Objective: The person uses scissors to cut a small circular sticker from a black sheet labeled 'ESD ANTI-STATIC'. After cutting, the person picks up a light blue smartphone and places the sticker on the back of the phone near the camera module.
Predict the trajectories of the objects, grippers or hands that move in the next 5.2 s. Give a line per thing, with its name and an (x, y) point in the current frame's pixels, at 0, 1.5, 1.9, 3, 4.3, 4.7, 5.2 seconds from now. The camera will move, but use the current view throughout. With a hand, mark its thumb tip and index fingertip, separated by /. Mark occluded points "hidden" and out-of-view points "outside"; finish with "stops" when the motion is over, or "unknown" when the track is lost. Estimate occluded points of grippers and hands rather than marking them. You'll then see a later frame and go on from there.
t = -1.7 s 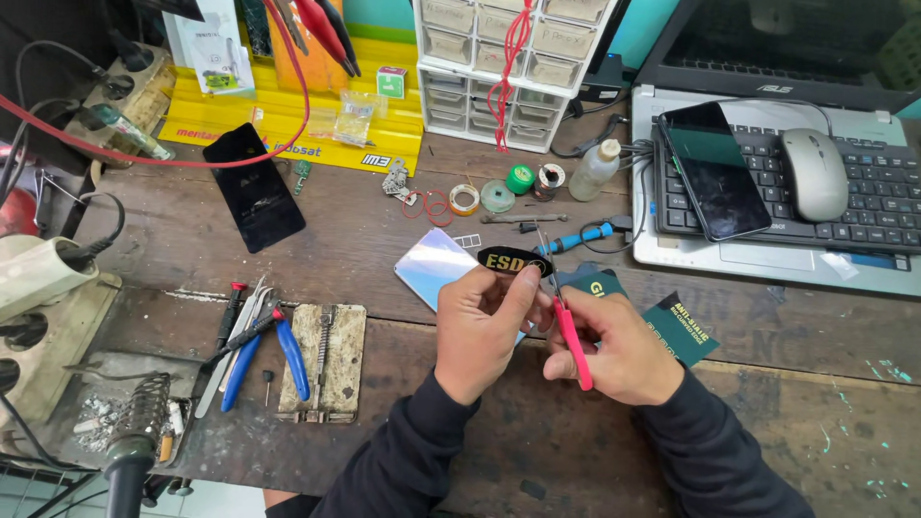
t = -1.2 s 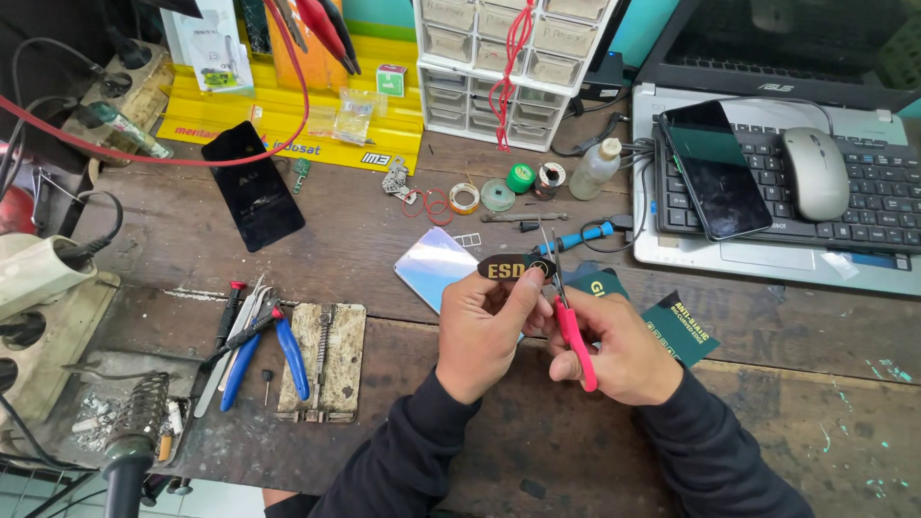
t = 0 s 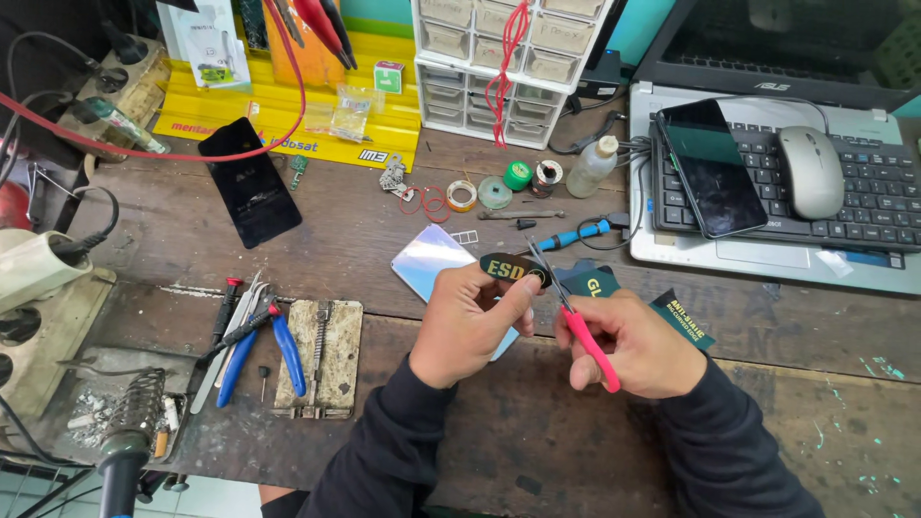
black oval ESD sticker: (515, 269) (522, 287) (522, 290) (532, 271) (529, 284) (528, 284) (534, 291)
left hand: (533, 280)/(530, 307) (541, 305)/(534, 329) (540, 310)/(533, 334) (532, 278)/(529, 304) (536, 281)/(533, 317) (536, 282)/(533, 318) (541, 288)/(536, 326)
right hand: (561, 380)/(569, 353) (576, 399)/(581, 367) (575, 401)/(579, 367) (562, 383)/(581, 359) (547, 388)/(571, 368) (546, 388)/(568, 366) (552, 384)/(562, 358)

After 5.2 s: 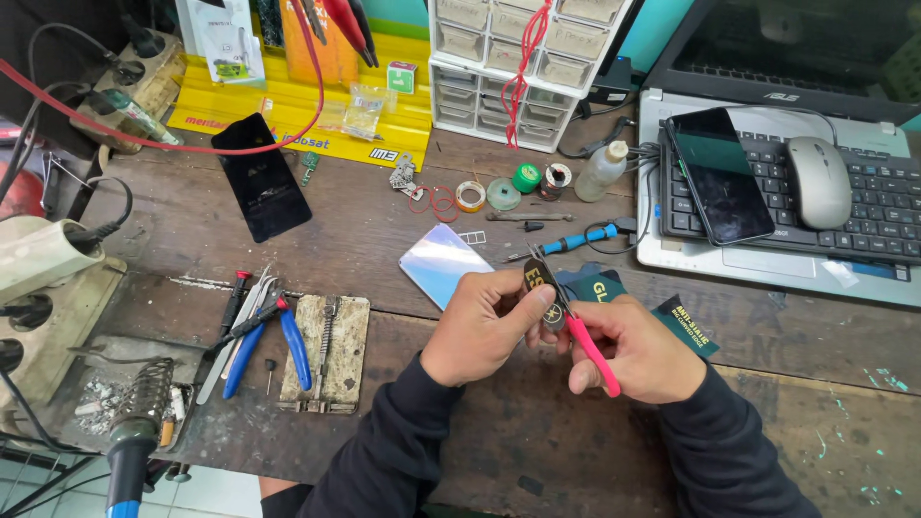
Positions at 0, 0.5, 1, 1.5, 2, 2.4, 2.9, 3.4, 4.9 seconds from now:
red-handled scissors: (574, 324) (573, 323) (576, 324) (579, 326) (583, 329) (583, 331) (590, 334) (592, 336) (687, 260)
black oval ESD sticker: (543, 292) (543, 294) (548, 301) (549, 306) (550, 313) (551, 319) (555, 328) (558, 335) (572, 282)
left hand: (549, 289)/(544, 326) (549, 290)/(543, 328) (556, 297)/(550, 333) (558, 306)/(546, 339) (561, 316)/(545, 348) (563, 323)/(545, 358) (568, 334)/(548, 361) (570, 342)/(550, 369) (563, 296)/(590, 304)
right hand: (559, 384)/(569, 360) (551, 384)/(560, 355) (559, 391)/(564, 360) (562, 390)/(562, 361) (576, 395)/(570, 364) (578, 399)/(580, 369) (582, 400)/(594, 369) (594, 404)/(595, 370) (608, 273)/(632, 249)

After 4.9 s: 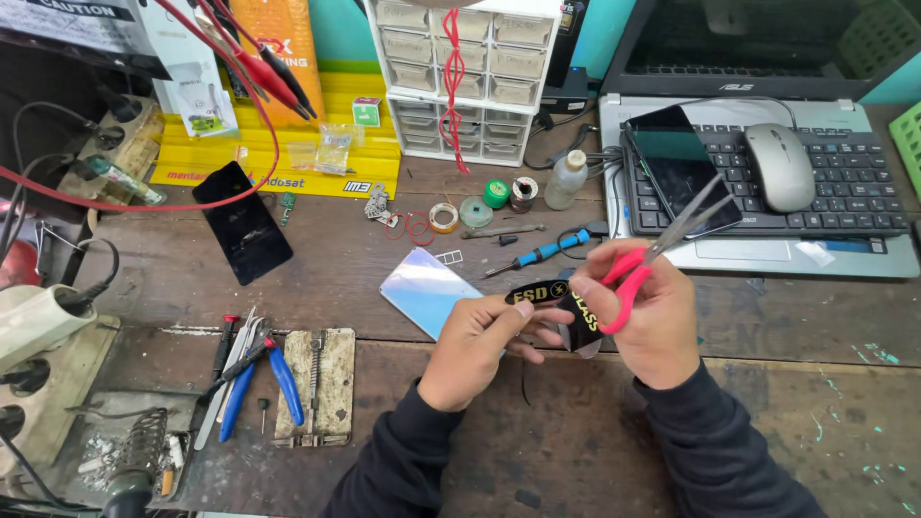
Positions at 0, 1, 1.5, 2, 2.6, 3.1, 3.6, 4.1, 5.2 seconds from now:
red-handled scissors: (645, 259) (645, 246) (543, 318) (548, 314) (607, 301) (673, 314) (689, 313) (705, 313) (705, 313)
black oval ESD sticker: (538, 292) (507, 260) (569, 292) (566, 296) (456, 237) (458, 235) (467, 234) (474, 239) (580, 277)
left hand: (531, 307)/(559, 312) (478, 273)/(500, 263) (548, 293)/(557, 282) (535, 288)/(547, 287) (434, 252)/(436, 262) (435, 254)/(442, 257) (442, 250)/(447, 259) (451, 253)/(460, 254) (485, 286)/(466, 227)
right hand: (572, 279)/(592, 254) (590, 287)/(623, 252) (549, 326)/(562, 314) (519, 315)/(537, 286) (636, 321)/(612, 294) (707, 319)/(685, 298) (640, 292)/(608, 261) (528, 308)/(531, 302) (596, 281)/(590, 282)

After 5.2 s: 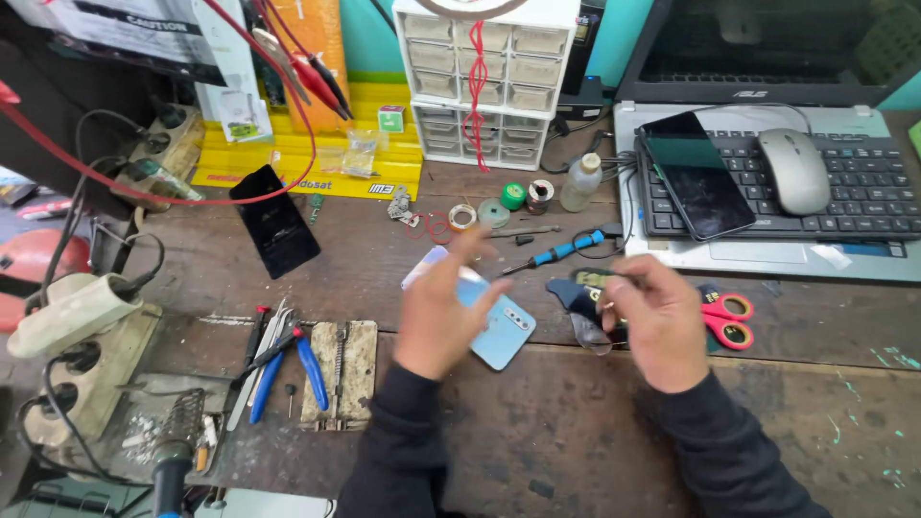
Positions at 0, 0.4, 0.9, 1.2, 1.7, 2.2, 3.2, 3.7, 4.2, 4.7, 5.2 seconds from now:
black oval ESD sticker: (596, 279) (625, 271) (641, 258) (634, 260) (618, 254) (573, 226) (580, 257) (584, 292) (594, 275) (584, 282) (584, 286)
light blue smartphone: (491, 321) (482, 306) (467, 272) (472, 270) (490, 244) (525, 287) (470, 279) (470, 266) stops
left hand: (503, 285)/(487, 228) (504, 378)/(502, 288) (508, 288)/(483, 245) (436, 193)/(472, 204) (467, 200)/(464, 187) (531, 240)/(540, 243) (449, 250)/(436, 189) (458, 245)/(454, 196) (444, 236)/(452, 206) (453, 240)/(458, 210) (456, 241)/(459, 210)
right hand: (611, 283)/(606, 284) (624, 270)/(623, 264) (644, 260)/(638, 259) (652, 250)/(632, 264) (631, 264)/(634, 254) (599, 224)/(579, 237) (587, 261)/(576, 263) (555, 285)/(560, 293) (568, 279)/(580, 269) (554, 278)/(550, 276) (555, 276)/(549, 277)

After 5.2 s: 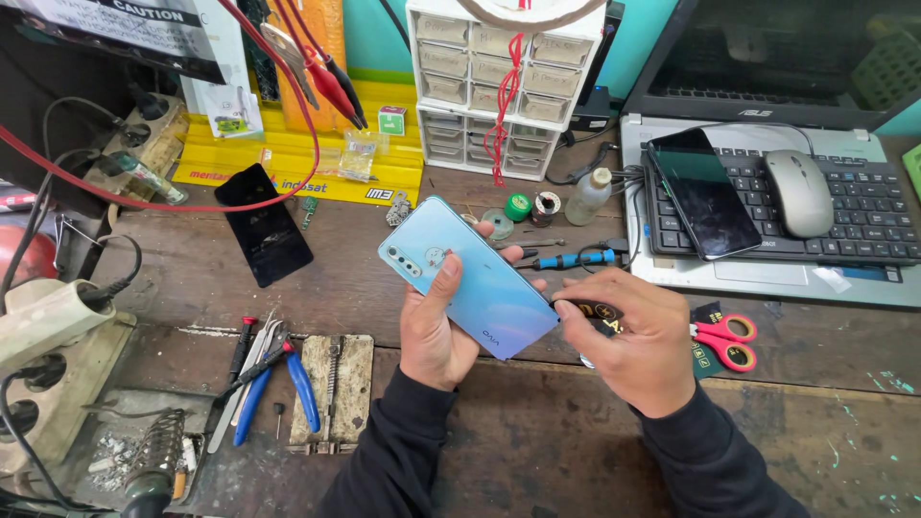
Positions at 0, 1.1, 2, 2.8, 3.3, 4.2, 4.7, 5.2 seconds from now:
black oval ESD sticker: (593, 309) (576, 302) (579, 285) (578, 288) (572, 288) (572, 287) (551, 259) (527, 251)
light blue smartphone: (468, 278) (464, 281) (468, 272) (467, 271) (465, 272) (466, 275) (458, 269) (442, 269)
small clear plastic bottle: (587, 197) (587, 197) (587, 197) (587, 197) (587, 197) (587, 197) (587, 197) (577, 217)
left hand: (460, 259)/(463, 226) (464, 261)/(464, 230) (491, 269)/(468, 224) (489, 269)/(468, 223) (488, 270)/(469, 226) (486, 268)/(465, 229) (449, 285)/(449, 214) (418, 269)/(442, 217)
right hand: (562, 298)/(556, 299) (537, 300)/(534, 297) (558, 290)/(549, 290) (557, 291)/(548, 287) (550, 290)/(544, 289) (541, 294)/(541, 291) (609, 221)/(640, 172) (570, 228)/(595, 188)

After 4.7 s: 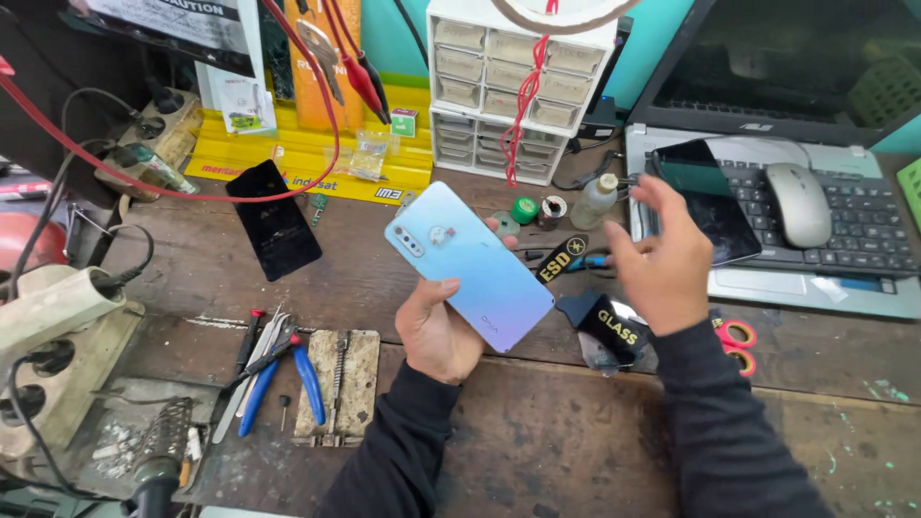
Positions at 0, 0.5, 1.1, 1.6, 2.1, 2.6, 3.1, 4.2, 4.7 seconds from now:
black oval ESD sticker: (560, 259) (535, 252) (527, 250) (533, 254) stops
light blue smartphone: (469, 266) (452, 267) (447, 270) (453, 273) stops
small clear plastic bottle: (594, 201) (584, 220) (560, 284) (564, 292) (563, 290) (562, 293) stops
left hand: (461, 281)/(461, 213) (430, 265)/(453, 216) (411, 257)/(440, 221) (414, 258)/(449, 224) (410, 259)/(444, 223) (410, 260)/(444, 225) (410, 260)/(449, 227) stops
right hand: (616, 225)/(646, 179) (577, 231)/(602, 194) (562, 300)/(551, 265) (568, 308)/(564, 279) (565, 309)/(554, 269) stops

